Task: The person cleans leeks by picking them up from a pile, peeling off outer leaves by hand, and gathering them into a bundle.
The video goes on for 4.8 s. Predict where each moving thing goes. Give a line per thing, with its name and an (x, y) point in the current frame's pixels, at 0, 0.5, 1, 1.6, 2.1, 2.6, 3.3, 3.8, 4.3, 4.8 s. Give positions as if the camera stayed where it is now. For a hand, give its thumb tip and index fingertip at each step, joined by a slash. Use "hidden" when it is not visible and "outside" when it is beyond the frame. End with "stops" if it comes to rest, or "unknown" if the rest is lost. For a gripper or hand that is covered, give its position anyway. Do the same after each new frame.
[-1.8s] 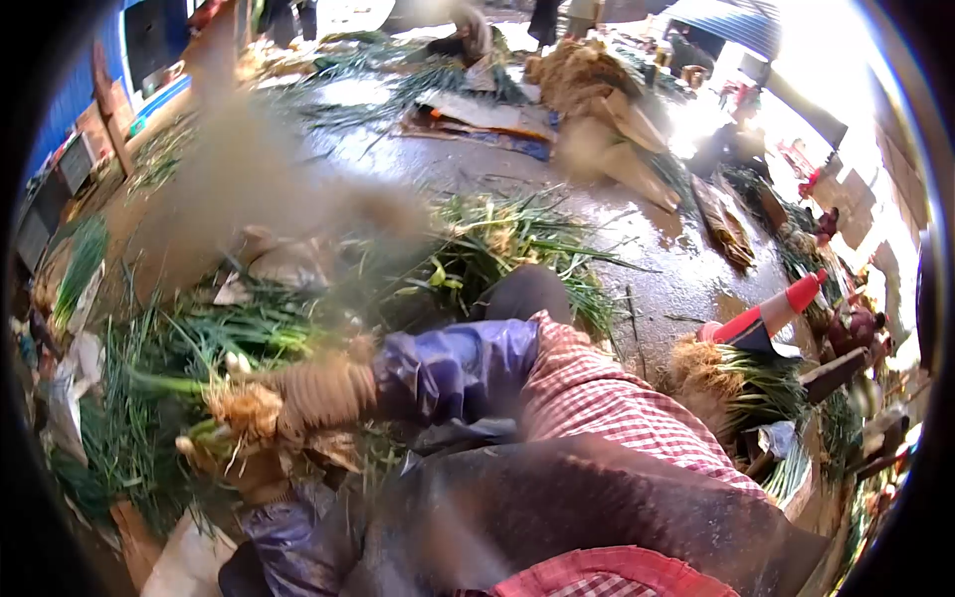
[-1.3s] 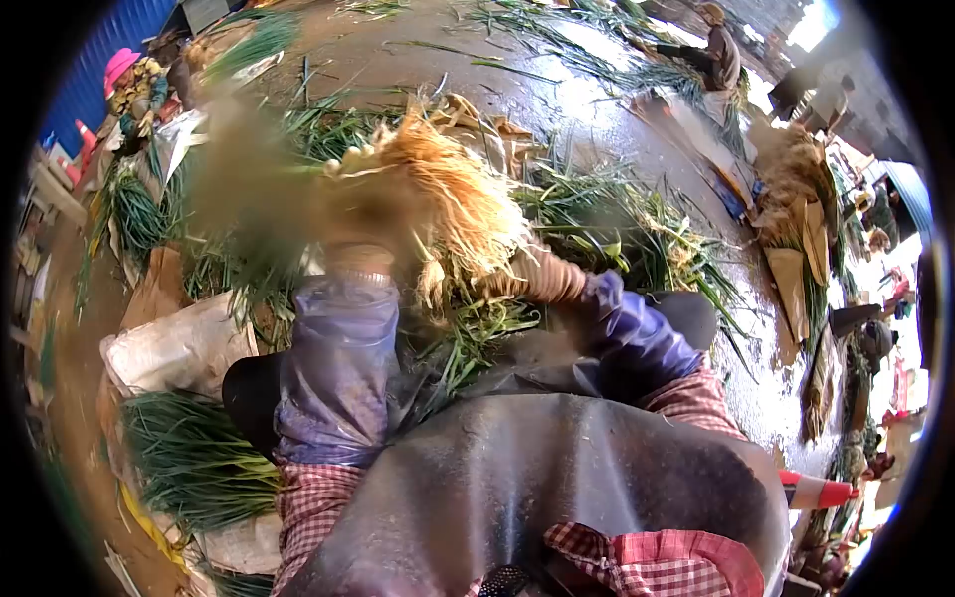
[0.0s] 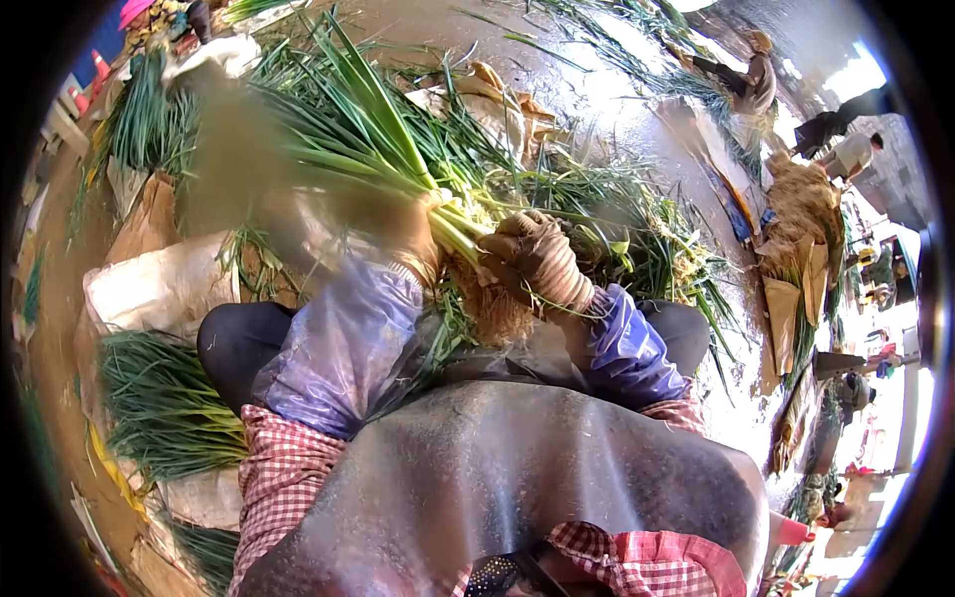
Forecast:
bunch of green leeks with roots: (410, 187) (387, 197) (387, 200) (425, 175) (545, 154) (656, 153) (415, 51) (418, 158) (389, 183) (386, 197)
left hand: (435, 191)/(442, 192) (408, 208)/(414, 210) (430, 203)/(439, 209) (419, 201)/(430, 202) (365, 206)/(368, 198) (330, 190)/(315, 177) (363, 199)/(361, 182) (425, 213)/(429, 215) (436, 221)/(451, 219) (433, 216)/(444, 222)
right hand: (488, 264)/(486, 245) (553, 292)/(564, 203) (466, 315)/(452, 271) (525, 220)/(506, 197) (715, 119)/(687, 100) (748, 94)/(737, 80) (530, 82)/(507, 55) (518, 188)/(499, 164) (487, 218)/(467, 185) (472, 242)/(451, 208)

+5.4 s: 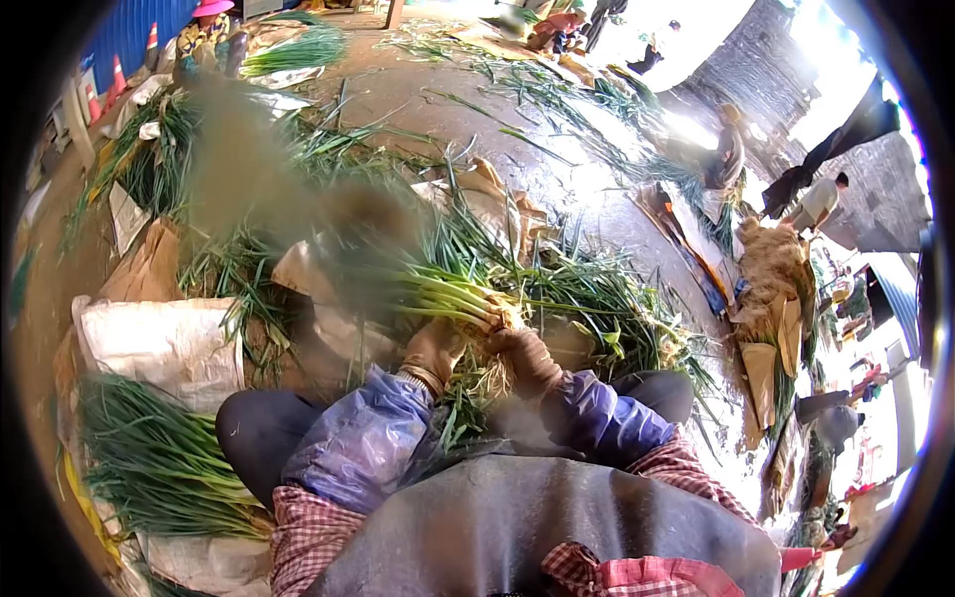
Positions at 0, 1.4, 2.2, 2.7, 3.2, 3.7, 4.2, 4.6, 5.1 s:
bunch of green leeks with roots: (433, 293) (436, 297) (403, 288) (421, 300) (460, 351) (460, 372) (343, 436) (328, 435) (100, 354)
left hand: (437, 314)/(445, 311) (418, 311)/(437, 330) (371, 341)/(411, 331) (358, 427)/(426, 384) (449, 452)/(458, 421) (410, 516)/(423, 478) (213, 570)/(202, 532) (200, 560)/(190, 533) unknown
right hand: (494, 343)/(476, 323) (496, 346)/(474, 295) (552, 404)/(536, 399) (485, 382)/(495, 378) (458, 410)/(425, 420) (509, 353)/(450, 350) (591, 292)/(564, 284) (568, 297)/(564, 292) (593, 303)/(586, 306)

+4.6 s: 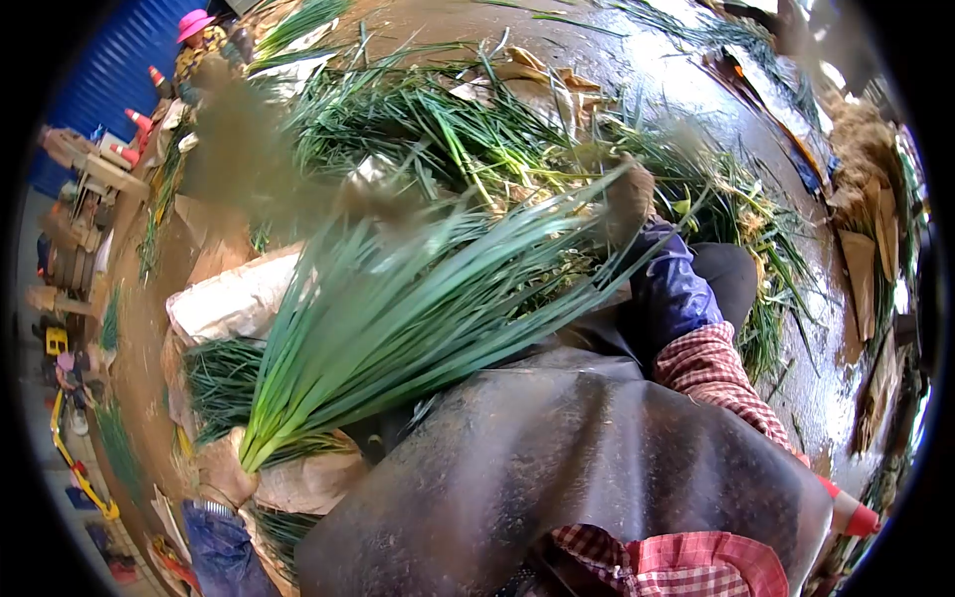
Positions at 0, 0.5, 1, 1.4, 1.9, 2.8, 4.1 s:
bunch of green leeks with roots: (370, 336) (177, 296) (225, 415) (238, 440) (275, 431) (242, 421) (221, 419)
left hand: (254, 463)/(247, 440) (127, 434)/(112, 411) (261, 426)/(266, 416) (246, 432)/(244, 412) (324, 425)/(327, 414) (244, 422)/(244, 397) (215, 399)/(213, 383)
right hand: (614, 162)/(609, 159) (655, 171)/(648, 174) (621, 193)/(625, 207) (581, 183)/(588, 197) (563, 212)/(572, 217) (299, 299)/(295, 300) (262, 379)/(244, 346)

